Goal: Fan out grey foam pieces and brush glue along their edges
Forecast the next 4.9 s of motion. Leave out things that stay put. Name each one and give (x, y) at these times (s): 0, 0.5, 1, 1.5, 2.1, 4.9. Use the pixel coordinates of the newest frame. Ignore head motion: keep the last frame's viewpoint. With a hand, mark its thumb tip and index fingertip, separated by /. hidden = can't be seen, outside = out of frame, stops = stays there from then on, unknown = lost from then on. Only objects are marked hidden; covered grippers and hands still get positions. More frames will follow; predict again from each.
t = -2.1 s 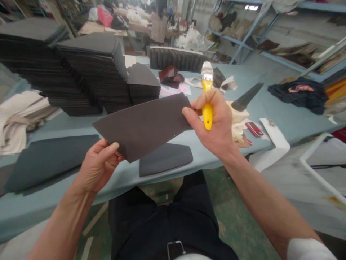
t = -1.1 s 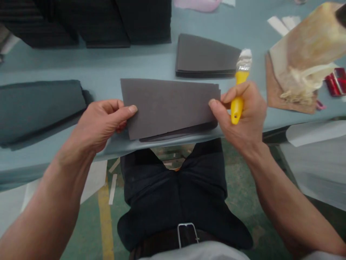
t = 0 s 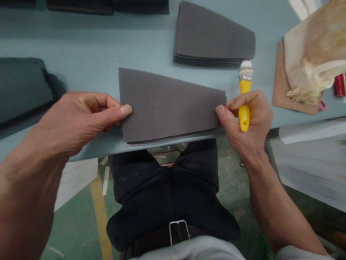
yellow-handled glue brush: (245, 95) (242, 98) (241, 100) (241, 100) (240, 99) (238, 91)
grey foam piece: (171, 107) (172, 110) (172, 110) (172, 111) (171, 114) (173, 116)
right hand: (215, 107)/(230, 110) (214, 109)/(228, 113) (214, 111)/(227, 113) (214, 111)/(228, 113) (213, 111)/(226, 114) (214, 117)/(222, 116)

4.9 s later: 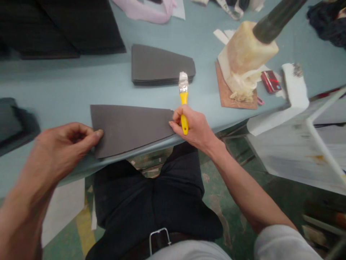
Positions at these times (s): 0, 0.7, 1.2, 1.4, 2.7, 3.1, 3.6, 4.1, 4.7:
yellow-handled glue brush: (184, 103) (180, 108) (179, 110) (178, 110) (149, 115) (154, 117) (153, 116) (155, 115) (152, 109)
dark blue-grey fabric piece: (9, 121) (9, 121) (9, 121) (9, 121) (9, 121) (9, 121) (9, 121) (9, 121) outside
right hand: (174, 124)/(178, 123) (174, 126)/(171, 130) (173, 125)/(170, 130) (172, 125)/(169, 130) (143, 127)/(135, 129) (146, 129)/(141, 129) (144, 131)/(141, 130) (145, 131)/(143, 129) (141, 136)/(142, 130)

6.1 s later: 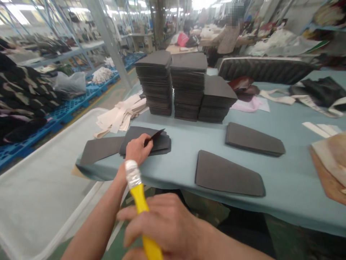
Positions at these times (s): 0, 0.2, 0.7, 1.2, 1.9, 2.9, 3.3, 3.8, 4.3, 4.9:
yellow-handled glue brush: (142, 206) (203, 178) (212, 147) (198, 139) (208, 150) (299, 163) (295, 175) (292, 176) stops
dark blue-grey fabric piece: (143, 139) (141, 135) (154, 143) (174, 161) (179, 168) (234, 166) (233, 172) (232, 173) (230, 172) (227, 171)
left hand: (150, 142)/(150, 141) (145, 137)/(144, 138) (156, 142)/(155, 143) (177, 166)/(172, 162) (161, 169)/(156, 165) (203, 160)/(201, 151) (208, 166)/(204, 160) (210, 170)/(205, 164) (208, 169)/(203, 164) (206, 168)/(199, 161)
right hand: outside/(122, 255) (188, 187)/(191, 192) (193, 153)/(200, 155) (190, 150)/(188, 148) (198, 164)/(198, 165) (270, 169)/(280, 170) (268, 179)/(280, 182) stops

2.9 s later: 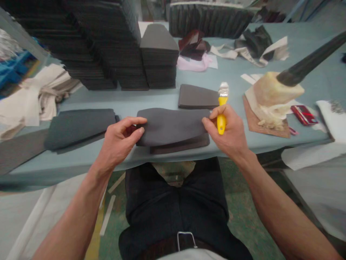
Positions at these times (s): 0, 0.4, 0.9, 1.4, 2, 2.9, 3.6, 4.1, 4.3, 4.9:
yellow-handled glue brush: (222, 108) (225, 121) (224, 123) (222, 123) (223, 121) (221, 121) (222, 122) (241, 117) (256, 103) (240, 68)
dark blue-grey fabric piece: (173, 126) (179, 133) (180, 135) (179, 135) stops
left hand: (145, 130)/(146, 122) (155, 135)/(154, 131) (158, 138)/(157, 135) (158, 139)/(157, 135) (157, 138)/(153, 134) (159, 136)/(155, 132) (159, 134)/(155, 132) (153, 115)/(148, 116) (179, 101)/(175, 104) (198, 99)/(199, 98)
right hand: (204, 121)/(211, 119) (208, 131)/(216, 130) (209, 132)/(217, 131) (209, 132)/(216, 131) (210, 132)/(216, 131) (211, 134)/(213, 132) (211, 135)/(213, 135) (227, 124)/(228, 126) (242, 106)/(241, 108) (256, 54)/(231, 68)

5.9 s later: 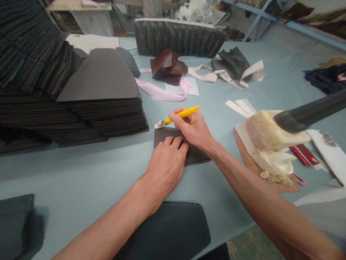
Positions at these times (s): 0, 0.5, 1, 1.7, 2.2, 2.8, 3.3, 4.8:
yellow-handled glue brush: (177, 117) (193, 120) (219, 124) (264, 128) (193, 163) (190, 164) (222, 156) (240, 149)
left hand: (181, 154)/(184, 150) (182, 155)/(184, 150) (182, 154)/(183, 145) (180, 150)/(182, 144) (170, 148)/(181, 147) (169, 147)/(181, 145) (173, 145)/(179, 142) (177, 150)/(184, 150)
right hand: (167, 113)/(170, 121) (183, 118)/(184, 124) (210, 122)/(209, 128) (248, 125)/(243, 130) (177, 171)/(178, 163) (176, 171)/(178, 166) (207, 160)/(208, 160) (229, 143)/(229, 152)

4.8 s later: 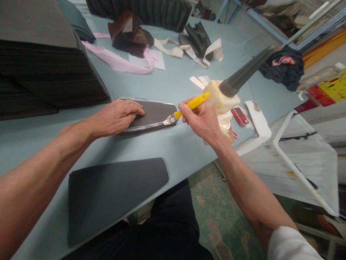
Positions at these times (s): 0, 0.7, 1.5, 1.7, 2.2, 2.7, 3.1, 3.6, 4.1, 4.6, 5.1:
yellow-handled glue brush: (187, 108) (188, 111) (170, 112) (180, 111) (200, 109) (208, 116) (211, 126) (221, 134) (245, 140) (261, 144) (227, 223)
grey foam piece: (147, 115) (147, 115) (147, 115) (147, 115) (147, 115) (147, 115) (146, 113) (146, 110) (146, 97) (122, 134) (102, 169)
left hand: (138, 117)/(146, 120) (138, 116)/(145, 119) (137, 115)/(144, 118) (136, 114)/(144, 118) (136, 115)/(143, 118) (143, 130)/(142, 117) (139, 127)/(141, 117) (142, 122)/(145, 114) (135, 105)/(136, 102) (72, 166)/(73, 169) (8, 233)/outside
right hand: (177, 103)/(180, 114) (176, 109)/(179, 116) (157, 116)/(159, 118) (168, 116)/(170, 117) (191, 109)/(193, 115) (198, 113)/(196, 119) (206, 123)/(201, 130) (216, 130)/(210, 137) (237, 139)/(228, 134) (215, 163)/(224, 172) (181, 186)/(169, 200)

